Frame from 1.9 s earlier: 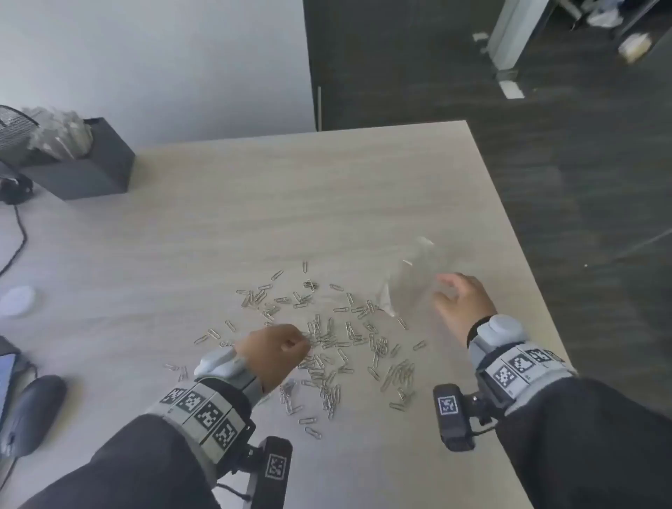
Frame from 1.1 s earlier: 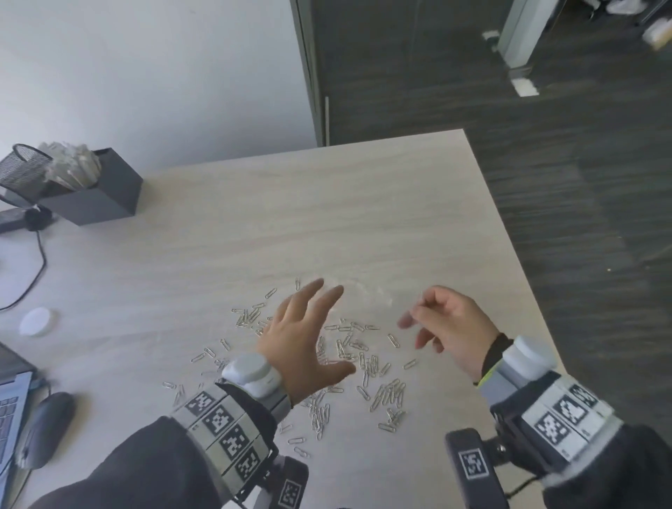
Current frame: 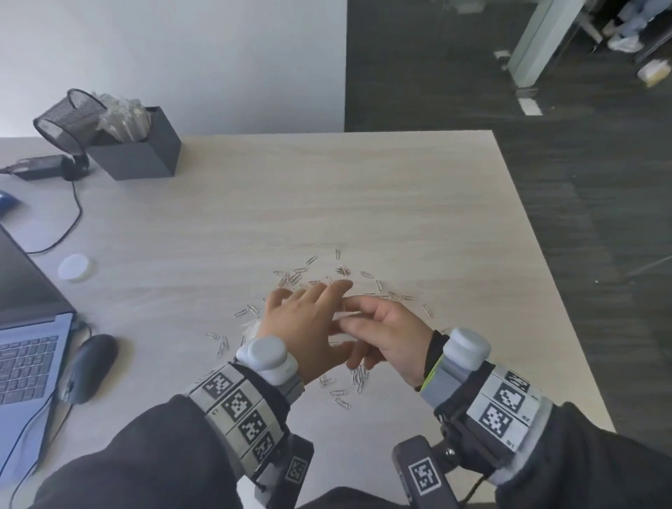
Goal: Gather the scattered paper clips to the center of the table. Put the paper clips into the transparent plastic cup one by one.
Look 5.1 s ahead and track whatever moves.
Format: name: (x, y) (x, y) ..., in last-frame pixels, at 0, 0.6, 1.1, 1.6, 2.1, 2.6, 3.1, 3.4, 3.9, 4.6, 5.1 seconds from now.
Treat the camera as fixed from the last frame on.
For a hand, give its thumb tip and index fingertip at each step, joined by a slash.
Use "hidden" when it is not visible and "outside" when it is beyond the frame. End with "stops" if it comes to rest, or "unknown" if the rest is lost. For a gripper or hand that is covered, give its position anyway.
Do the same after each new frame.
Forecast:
transparent plastic cup: (294, 330) (203, 361) (204, 351) (201, 352) (196, 356) (227, 351) (251, 361) (263, 362) (263, 358) (280, 360) (274, 367)
pile of metal paper clips: (338, 338) (338, 338) (320, 333) (323, 331) (319, 338) (298, 342) (321, 342) (312, 339) (312, 343) (286, 330) (276, 322)
left hand: (357, 343)/(347, 283) (218, 373)/(211, 328) (216, 356)/(211, 317) (212, 359)/(206, 322) (210, 363)/(202, 327) (243, 358)/(238, 321) (263, 375)/(257, 339) (276, 377)/(271, 339) (279, 370)/(266, 336) (298, 372)/(284, 335) (285, 370)/(280, 357)
right hand: (342, 319)/(327, 306) (438, 341)/(466, 314) (345, 333)/(370, 296) (341, 300)/(369, 270) (304, 280)/(312, 249) (301, 357)/(302, 308) (340, 396)/(354, 321) (319, 367)/(325, 321) (341, 345)/(337, 338) (293, 352)/(284, 351) (269, 364)/(260, 363)

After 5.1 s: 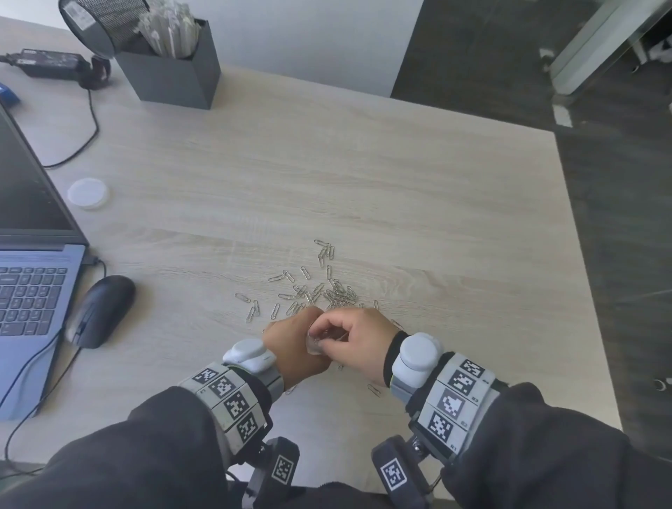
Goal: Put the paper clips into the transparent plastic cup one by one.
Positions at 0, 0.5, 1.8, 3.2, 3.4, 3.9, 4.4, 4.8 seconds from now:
transparent plastic cup: (313, 343) (302, 336) (302, 329) (301, 326) (296, 328) (291, 328) (313, 328) (317, 336)
pile of metal paper clips: (331, 299) (331, 299) (342, 317) (344, 322) (341, 319) (330, 319) (343, 321) (323, 303)
left hand: (326, 349)/(322, 334) (317, 355)/(312, 322) (322, 345)/(306, 309) (316, 341)/(315, 295) (312, 341)/(310, 296) (306, 339)/(305, 295) (327, 341)/(325, 297) (330, 343)/(333, 314)
right hand: (319, 342)/(309, 340) (379, 343)/(391, 295) (362, 335)/(360, 317) (363, 357)/(380, 291) (347, 355)/(355, 281) (356, 319)/(351, 314) (357, 324)/(356, 323) (324, 329)/(321, 329)

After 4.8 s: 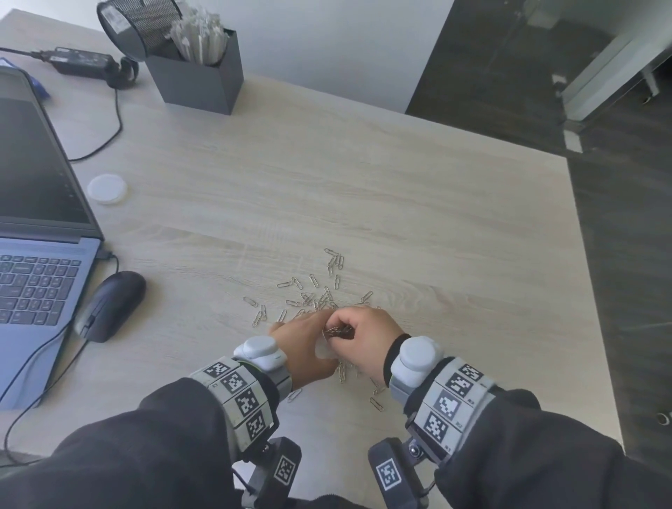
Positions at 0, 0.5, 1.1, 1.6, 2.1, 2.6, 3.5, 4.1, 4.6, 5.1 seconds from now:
transparent plastic cup: (322, 345) (319, 339) (300, 332) (288, 334) (285, 335) (288, 338) (309, 346) (301, 348) (288, 339) (277, 338)
pile of metal paper clips: (331, 313) (349, 337) (346, 338) (332, 333) (333, 333) (327, 330) (325, 333) (301, 330) (301, 330) (312, 333)
left hand: (335, 353)/(339, 324) (330, 354)/(337, 311) (308, 346)/(314, 303) (297, 345)/(303, 302) (296, 345)/(300, 303) (298, 353)/(301, 307) (319, 362)/(321, 321) (313, 356)/(318, 328) (295, 353)/(305, 318) (282, 351)/(291, 313)
right hand: (330, 338)/(327, 338) (358, 324)/(350, 315) (377, 405)/(385, 368) (354, 355)/(361, 341) (347, 359)/(363, 308) (344, 349)/(349, 326) (344, 335)/(341, 335) (309, 338)/(302, 344) (368, 331)/(374, 315) (354, 349)/(359, 332)

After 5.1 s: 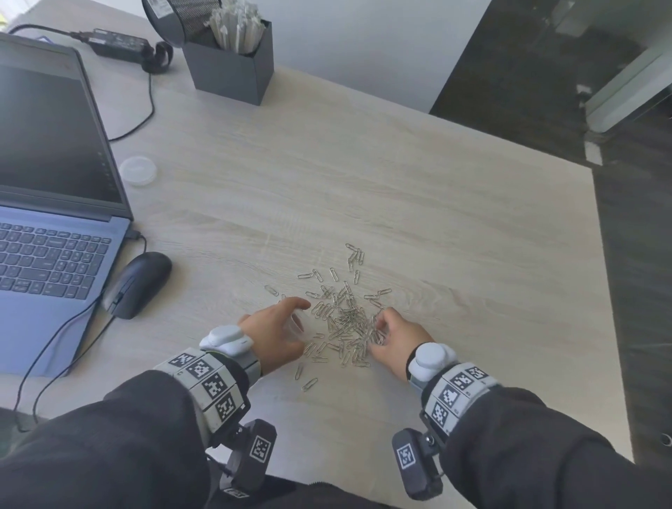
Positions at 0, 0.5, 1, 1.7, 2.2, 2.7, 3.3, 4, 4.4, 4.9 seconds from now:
transparent plastic cup: (297, 327) (288, 322) (286, 323) (310, 328) (320, 336) (311, 335) (307, 336) (309, 339) (315, 339) (309, 347)
pile of metal paper clips: (345, 322) (334, 313) (329, 318) (343, 324) (337, 304) (344, 322) (347, 324) (343, 319) (346, 317) (330, 299)
left hand: (301, 341)/(311, 304) (293, 330)/(302, 298) (288, 332)/(301, 301) (313, 339)/(323, 301) (322, 348)/(339, 314) (317, 344)/(323, 312) (304, 349)/(314, 316) (307, 350)/(317, 317) (316, 353)/(325, 316) (317, 357)/(324, 333)
right hand: (370, 345)/(376, 328) (356, 335)/(382, 285) (346, 351)/(341, 314) (377, 332)/(370, 328) (331, 338)/(325, 334) (361, 325)/(357, 305) (362, 357)/(378, 298) (378, 340)/(374, 339) (389, 344)/(389, 341) (317, 349)/(314, 344)

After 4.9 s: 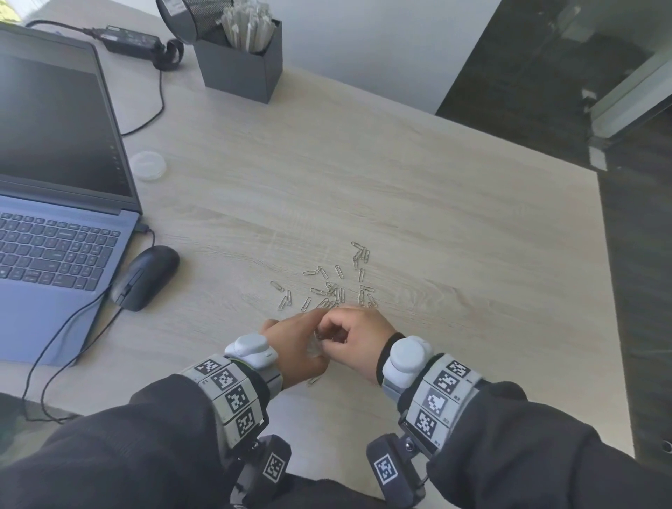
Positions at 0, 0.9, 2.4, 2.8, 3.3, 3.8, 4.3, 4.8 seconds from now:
transparent plastic cup: (314, 342) (270, 308) (237, 312) (232, 317) (250, 314) (253, 321) (263, 331) (284, 332)
pile of metal paper clips: (336, 295) (340, 311) (312, 333) (304, 339) (331, 339) (318, 342) (349, 324) (381, 322)
left hand: (322, 352)/(329, 328) (277, 320)/(286, 280) (244, 323)/(253, 283) (240, 329)/(247, 289) (256, 326)/(262, 286) (259, 333)/(268, 293) (271, 344)/(280, 304) (292, 345)/(301, 305)
right hand: (322, 344)/(320, 339) (354, 265)/(354, 246) (288, 299)/(285, 280) (308, 339)/(308, 333) (325, 295)/(316, 279) (318, 354)/(310, 324) (339, 362)/(331, 363) (331, 392)/(317, 387)

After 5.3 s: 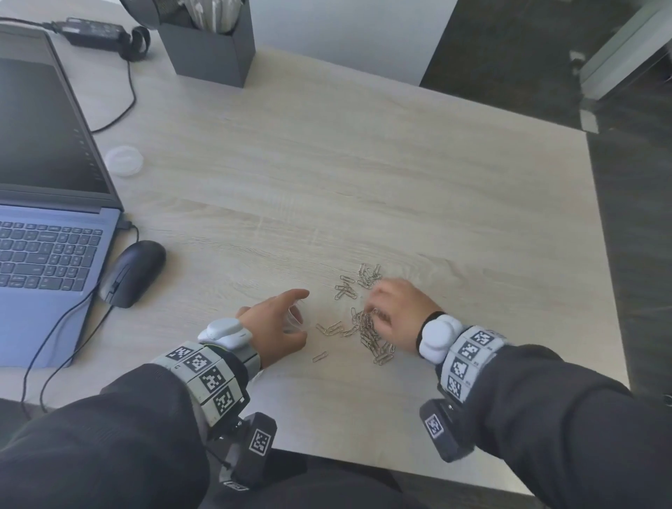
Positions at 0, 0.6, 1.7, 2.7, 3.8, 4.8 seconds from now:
pile of metal paper clips: (364, 317) (369, 319) (354, 319) (358, 318) (369, 335) (377, 303)
left hand: (302, 330)/(309, 291) (318, 339)/(302, 286) (307, 338)/(311, 301) (308, 332)/(306, 306) (311, 332)/(309, 305) (318, 341)/(320, 316)
right hand: (375, 317)/(366, 310) (371, 346)/(369, 303) (351, 314)/(348, 313) (363, 292)/(351, 274) (368, 326)/(364, 323) (315, 322)/(309, 318)

